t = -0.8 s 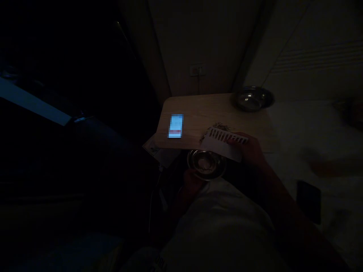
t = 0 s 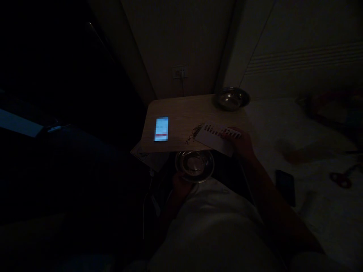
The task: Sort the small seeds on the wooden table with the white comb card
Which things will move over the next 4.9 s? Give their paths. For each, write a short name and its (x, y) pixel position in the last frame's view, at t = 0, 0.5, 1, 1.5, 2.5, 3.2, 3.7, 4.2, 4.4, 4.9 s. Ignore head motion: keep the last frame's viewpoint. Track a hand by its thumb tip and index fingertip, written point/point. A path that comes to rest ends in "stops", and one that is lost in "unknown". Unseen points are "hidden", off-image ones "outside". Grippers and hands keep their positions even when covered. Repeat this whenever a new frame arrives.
white comb card: (218, 139) (213, 140) (209, 140) (208, 140) (207, 141) (218, 139) (237, 132) stops
right hand: (222, 135)/(224, 133) (217, 138)/(218, 136) (212, 137)/(214, 133) (210, 138)/(212, 134) (209, 139)/(211, 135) (223, 137)/(225, 134) (244, 130)/(249, 128) stops

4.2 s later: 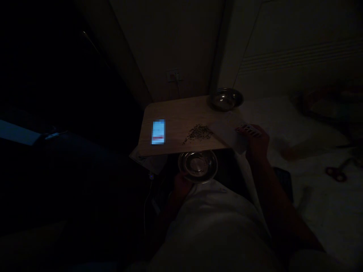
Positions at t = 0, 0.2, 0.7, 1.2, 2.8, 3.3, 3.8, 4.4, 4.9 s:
white comb card: (233, 133) (232, 133) (231, 133) (219, 137) (207, 141) (207, 142) (206, 145) (228, 126) (217, 135)
right hand: (239, 130)/(244, 128) (239, 130)/(245, 128) (237, 130)/(242, 128) (223, 134)/(226, 132) (212, 138)/(214, 136) (211, 140)/(212, 137) (209, 143)/(211, 140) (235, 126)/(239, 125) (221, 131)/(223, 129)

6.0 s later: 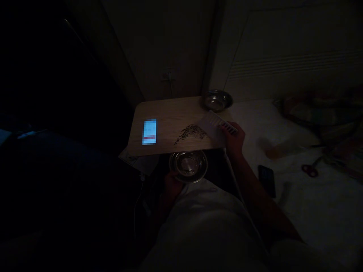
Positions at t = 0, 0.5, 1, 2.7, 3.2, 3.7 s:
white comb card: (216, 129) (191, 138) (197, 137) (194, 140) (198, 143) (198, 141)
right hand: (221, 127)/(223, 126) (196, 136)/(197, 134) (200, 134)/(202, 132) (197, 138)/(199, 135) (203, 140)/(205, 138) (202, 138)/(204, 137)

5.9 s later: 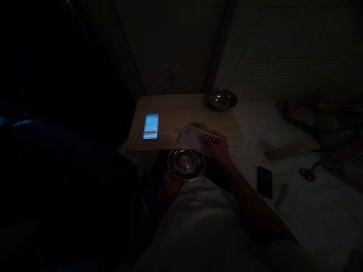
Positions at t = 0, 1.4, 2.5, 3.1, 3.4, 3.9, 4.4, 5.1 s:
white comb card: (198, 141) (193, 141) (202, 132) (198, 133) (197, 134) (196, 136) (194, 136) (190, 139)
right hand: (202, 138)/(205, 137) (197, 138)/(199, 136) (206, 132)/(208, 130) (203, 132)/(204, 130) (201, 133)/(202, 132) (200, 136)/(200, 133) (200, 135)/(200, 133) (193, 137)/(195, 135)

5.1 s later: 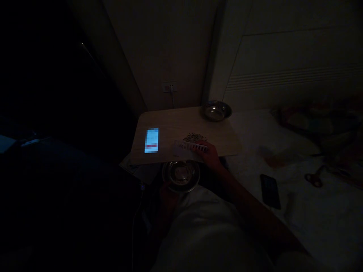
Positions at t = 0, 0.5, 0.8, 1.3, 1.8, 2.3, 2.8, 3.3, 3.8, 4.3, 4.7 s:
white comb card: (190, 150) (201, 148) (202, 148) (206, 140) (203, 145) (213, 148) (201, 150) (206, 147) (205, 143) (206, 142) (201, 144)
stainless steel bowl: (181, 174) (183, 175) (185, 174) (190, 175) stops
left hand: (171, 180)/(172, 174) (172, 180)/(173, 174) (174, 179)/(176, 174) (178, 180)/(177, 177) (178, 179)/(178, 174) stops
right hand: (193, 149)/(194, 147) (205, 144)/(208, 143) (206, 145)/(208, 143) (210, 138)/(212, 137) (206, 141)/(209, 139) (217, 146)/(219, 144) (206, 149)/(208, 147) (210, 143)/(213, 141) (209, 140)/(212, 139) (210, 139)/(212, 138) (206, 142)/(207, 141)

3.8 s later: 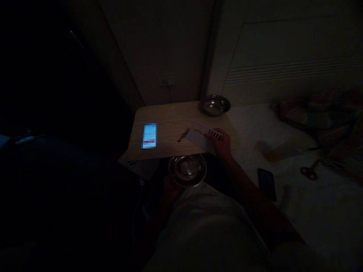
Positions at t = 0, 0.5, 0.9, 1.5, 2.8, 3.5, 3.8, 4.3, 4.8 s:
white comb card: (203, 138) (204, 136) (199, 139) (199, 139) (201, 143) (202, 144) (202, 143) (198, 145) (204, 142)
right hand: (207, 135)/(210, 133) (208, 134)/(210, 133) (204, 137)/(205, 136) (203, 137)/(205, 135) (205, 141)/(207, 139) (206, 142)/(208, 140) (206, 142)/(208, 140) (202, 144)/(204, 142) (209, 139)/(211, 137)

